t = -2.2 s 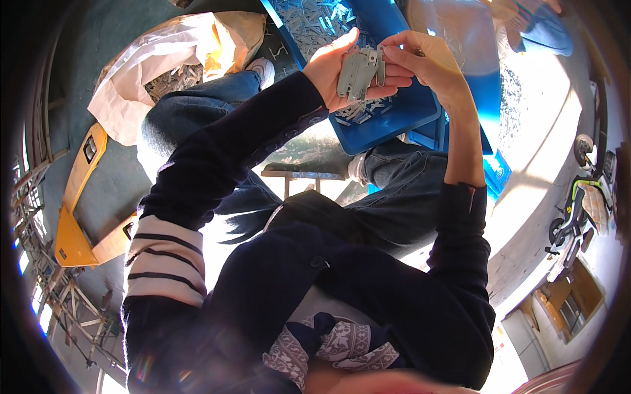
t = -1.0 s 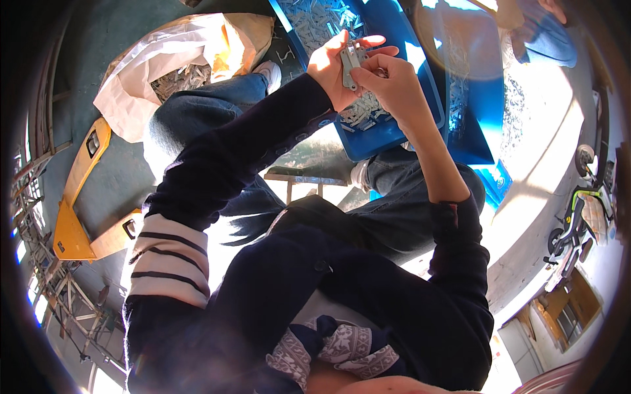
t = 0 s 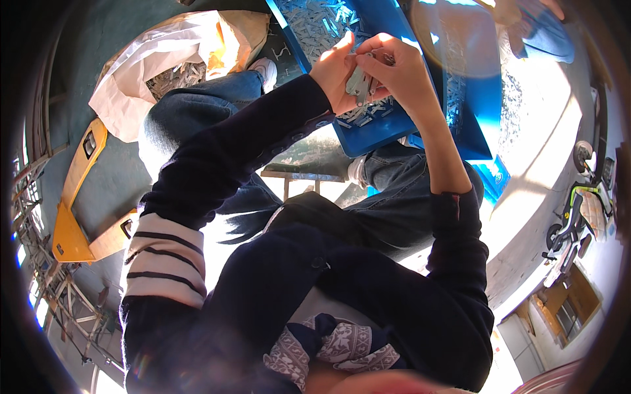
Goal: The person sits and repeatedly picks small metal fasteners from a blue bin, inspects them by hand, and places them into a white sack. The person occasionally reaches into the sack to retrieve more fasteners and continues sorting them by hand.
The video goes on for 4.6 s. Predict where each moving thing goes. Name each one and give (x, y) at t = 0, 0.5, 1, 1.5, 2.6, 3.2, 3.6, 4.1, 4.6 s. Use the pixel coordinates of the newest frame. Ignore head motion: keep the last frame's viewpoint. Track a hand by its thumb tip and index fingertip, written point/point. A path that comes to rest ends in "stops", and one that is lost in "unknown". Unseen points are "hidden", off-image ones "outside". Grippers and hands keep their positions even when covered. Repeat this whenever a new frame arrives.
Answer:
bunch of flat grey metal plates: (358, 81) (366, 74) (364, 73) (361, 67) (369, 70) (373, 76) (371, 68) (368, 68) (359, 58)
left hand: (348, 31)/(388, 53) (351, 30)/(394, 52) (368, 42)/(394, 49) (377, 56)/(386, 51) (385, 74)/(401, 57) (387, 87)/(405, 67) (388, 76)/(399, 58) (386, 77)/(393, 61) (376, 57)/(383, 53)
right hand: (358, 58)/(363, 52) (377, 50)/(374, 42) (426, 39)/(412, 38) (412, 34)/(396, 34) (432, 31)/(420, 36) (428, 35)/(418, 29) (433, 35)/(415, 28) (388, 61)/(385, 53) (387, 67)/(382, 54)

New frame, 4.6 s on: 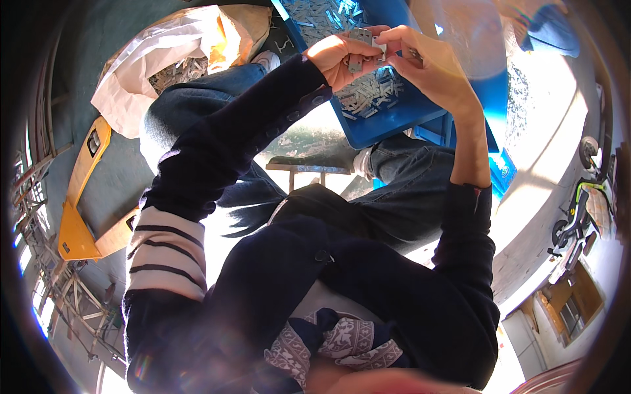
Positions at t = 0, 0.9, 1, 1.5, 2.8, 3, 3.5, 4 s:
left hand: (379, 47)/(386, 43) (368, 34)/(379, 33) (367, 30)/(378, 28) (359, 14)/(377, 19) (364, 18)/(392, 33) (360, 12)/(399, 35) (344, 10)/(390, 30) (379, 41)/(401, 33)
right hand: (391, 57)/(385, 44) (373, 62)/(387, 48) (375, 61)/(389, 47) (407, 42)/(414, 42) (474, 35)/(470, 34) (489, 31)/(491, 26) (376, 65)/(372, 58) (447, 24)/(433, 24)

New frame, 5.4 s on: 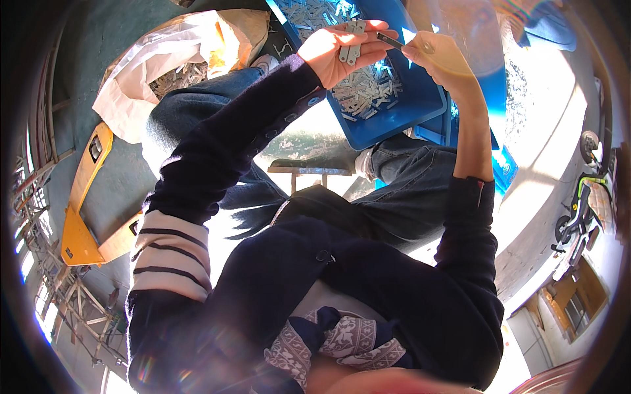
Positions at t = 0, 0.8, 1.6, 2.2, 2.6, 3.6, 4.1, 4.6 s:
bunch of flat grey metal plates: (352, 42) (352, 49) (368, 58) (363, 47) (366, 45) (377, 47) (373, 55) (391, 60)
left hand: (366, 26)/(382, 27) (363, 46)/(373, 38) (363, 20)/(397, 45) (356, 18)/(386, 36) (356, 11)/(390, 28) (387, 50)/(399, 55) (383, 59)/(399, 58) (380, 55)/(402, 70)
right hand: (403, 50)/(409, 54) (407, 56)/(414, 64) (405, 47)/(412, 47) (374, 60)/(380, 55) (430, 27)/(410, 28) (394, 41)/(391, 38) (481, 30)/(479, 25) (403, 48)/(380, 47)

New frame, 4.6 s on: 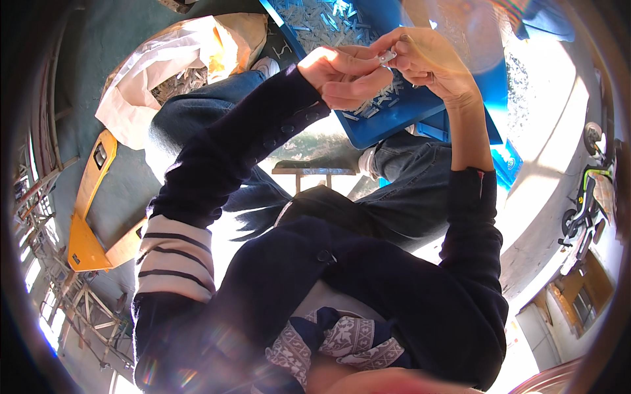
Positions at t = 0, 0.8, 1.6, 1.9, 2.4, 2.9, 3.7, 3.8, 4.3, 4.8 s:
bunch of flat grey metal plates: (385, 59) (361, 17) (485, 80) hidden hidden hidden hidden hidden hidden hidden
left hand: (374, 54)/(397, 69) (352, 15)/(381, 26) (490, 68)/(481, 68) (515, 107)/(518, 105) (505, 196)/(506, 195) (284, 202)/(306, 187) (223, 102)/(210, 102) (227, 98)/(216, 99) (228, 83)/(216, 74) (225, 82)/(219, 76)
right hand: (397, 47)/(375, 46) (381, 29)/(370, 21) (549, 144)/(548, 129) (469, 192)/(472, 187) (461, 200)/(456, 191) (428, 141)/(417, 110) (216, 91)/(218, 87) (212, 96)/(214, 90) (221, 95)/(224, 90) (227, 98)/(230, 94)

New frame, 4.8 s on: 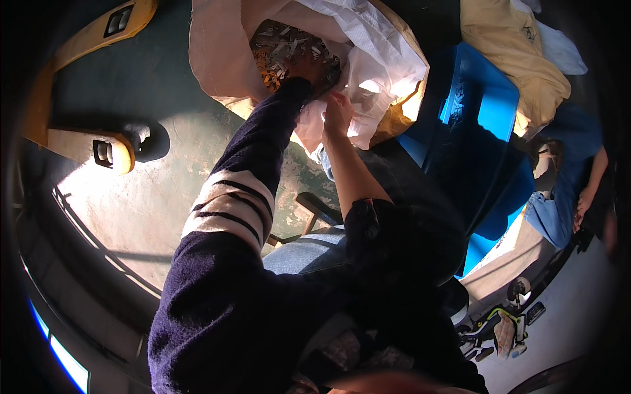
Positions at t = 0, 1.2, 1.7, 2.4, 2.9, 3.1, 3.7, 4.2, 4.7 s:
left hand: (320, 66)/(321, 54) (322, 60)/(320, 58) (320, 57)/(305, 59) (290, 63)/(274, 55) (296, 81)/(288, 42) (301, 68)/(279, 36) (296, 43)/(280, 39) (298, 64)/(290, 42) (297, 60)/(298, 39)
right hand: (328, 98)/(330, 93) (325, 97)/(326, 91) (321, 95)/(321, 91) (325, 86)/(327, 81) (323, 91)/(327, 85) (324, 91)/(327, 85) (325, 88)/(326, 83) (324, 89)/(324, 83) (315, 86)/(316, 81)

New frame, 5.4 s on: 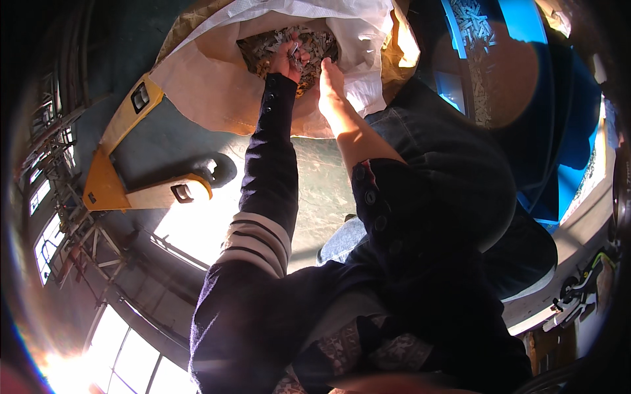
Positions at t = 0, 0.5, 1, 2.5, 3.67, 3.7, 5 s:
handful of small metal fasteners: (297, 54) (296, 58) (267, 61) (568, 156) (578, 172) (576, 166) (564, 152)
left hand: (292, 41)/(296, 37) (295, 53)/(296, 49) (268, 52)/(265, 46) (580, 89)/(585, 101) (612, 162)/(605, 162) (612, 151)/(605, 158) (592, 118)/(589, 127)
right hand: (324, 57)/(318, 62) (320, 44)/(306, 45) (271, 37)/(261, 44) unknown

